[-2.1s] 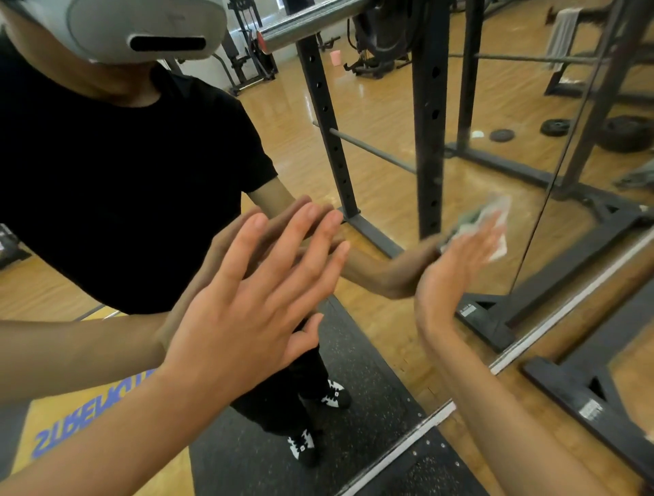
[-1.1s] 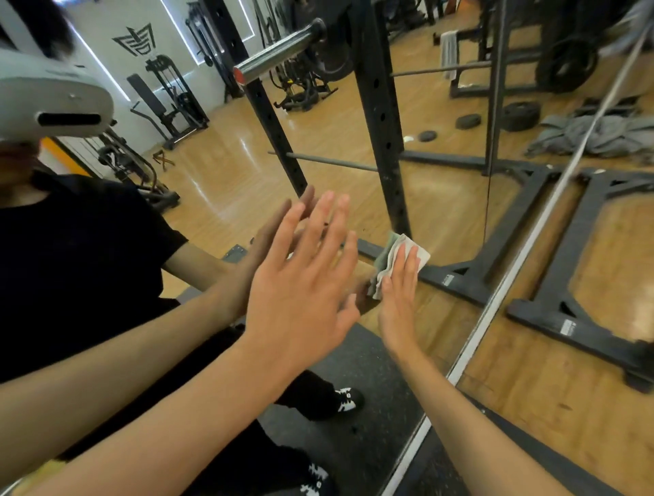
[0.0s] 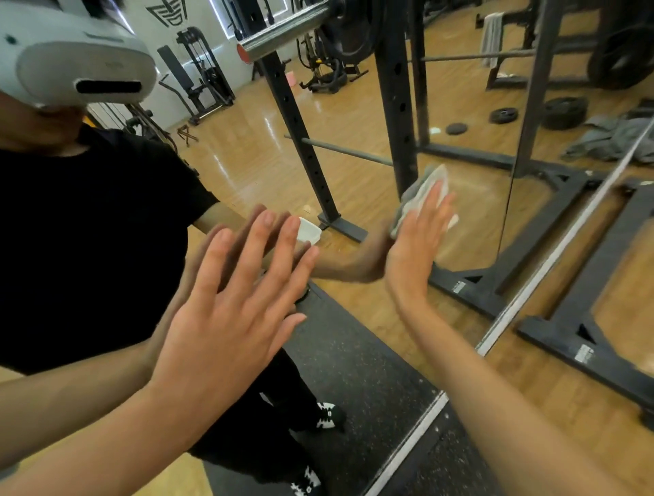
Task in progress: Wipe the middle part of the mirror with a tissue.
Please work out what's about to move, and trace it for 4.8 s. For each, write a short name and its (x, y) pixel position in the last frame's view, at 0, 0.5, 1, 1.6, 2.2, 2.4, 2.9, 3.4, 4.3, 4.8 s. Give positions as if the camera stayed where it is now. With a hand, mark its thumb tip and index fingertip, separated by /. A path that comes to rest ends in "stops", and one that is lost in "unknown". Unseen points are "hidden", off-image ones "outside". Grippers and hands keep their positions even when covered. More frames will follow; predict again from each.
folded white tissue: (427, 205) (406, 216) (335, 327) (351, 315) (340, 337) (435, 231) (385, 292) (335, 345) (453, 250) (457, 196)
right hand: (422, 203)/(450, 177) (393, 225)/(414, 191) (313, 340)/(330, 299) (332, 324)/(365, 292) (319, 350)/(350, 317) (430, 231)/(452, 217) (375, 302)/(406, 279) (315, 363)/(348, 328) (453, 232)/(470, 229) (446, 197)/(472, 185)

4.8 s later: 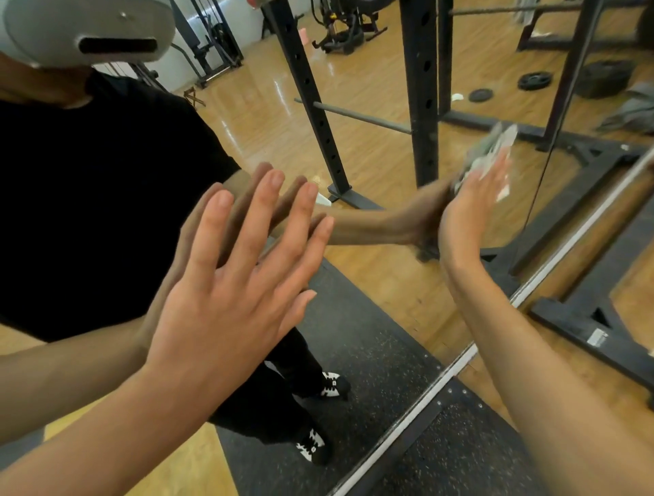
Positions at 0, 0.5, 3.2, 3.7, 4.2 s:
folded white tissue: (492, 166) (331, 327) hidden hidden (209, 278)
left hand: (300, 281)/(306, 210) (322, 319)/(314, 243) unknown
right hand: (479, 167)/(509, 154) (300, 344)/(334, 307) unknown

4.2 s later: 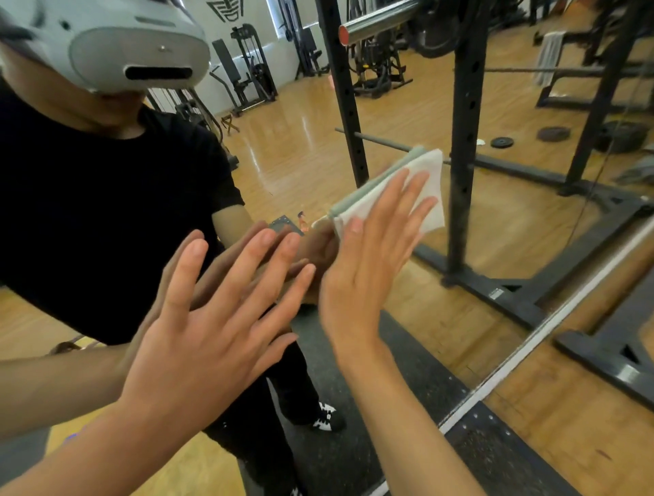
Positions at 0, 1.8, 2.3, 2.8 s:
folded white tissue: (396, 198) (397, 311) (407, 201) (365, 277)
left hand: (286, 316)/(296, 247) (272, 306)/(293, 247) (274, 303)/(292, 240) (278, 308)/(302, 250)
right hand: (370, 218)/(413, 181) (375, 327)/(405, 296) (364, 233)/(398, 192) (331, 298)/(373, 264)

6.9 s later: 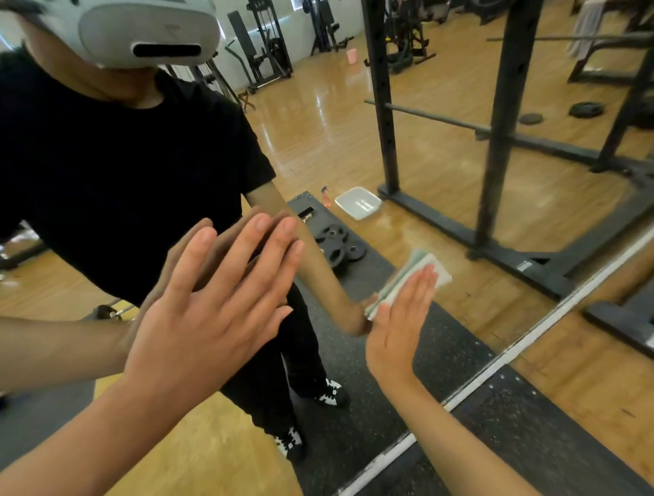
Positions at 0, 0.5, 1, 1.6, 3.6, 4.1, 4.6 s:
folded white tissue: (412, 284) (380, 218) (364, 296) (175, 431) (381, 319) (295, 367) (186, 428)
left hand: (283, 287)/(286, 223) (276, 289)/(281, 227) (193, 375)/(199, 309) (72, 424)/(70, 364) outside/(70, 313) unknown
right hand: (390, 291)/(423, 258) (346, 243)/(387, 200) (337, 310)/(375, 275) (139, 455)/(164, 411) (378, 317)/(415, 304) unknown

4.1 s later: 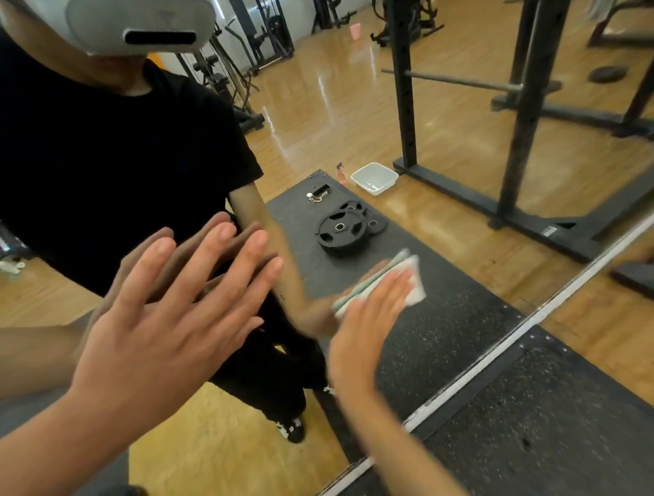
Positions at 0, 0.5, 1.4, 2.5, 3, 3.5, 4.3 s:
folded white tissue: (395, 282) (307, 332) (307, 326) (223, 376) (277, 344) (326, 315) (382, 247)

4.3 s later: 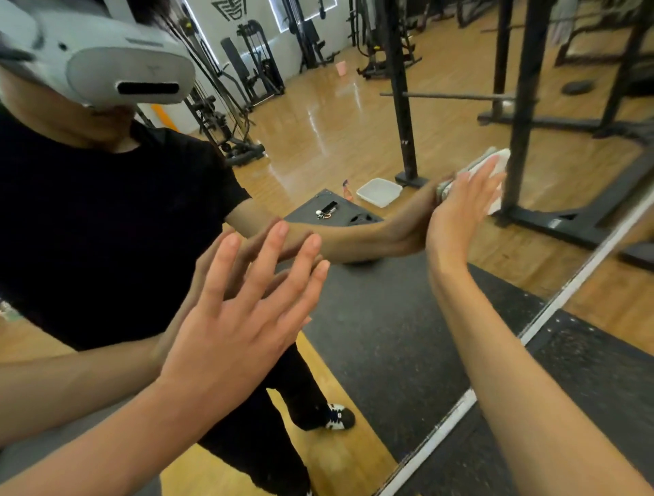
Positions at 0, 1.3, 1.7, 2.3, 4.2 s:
folded white tissue: (478, 182) (479, 217) (419, 284) (321, 394) (75, 384)
right hand: (467, 172)/(497, 155) (474, 208)/(499, 196) unknown

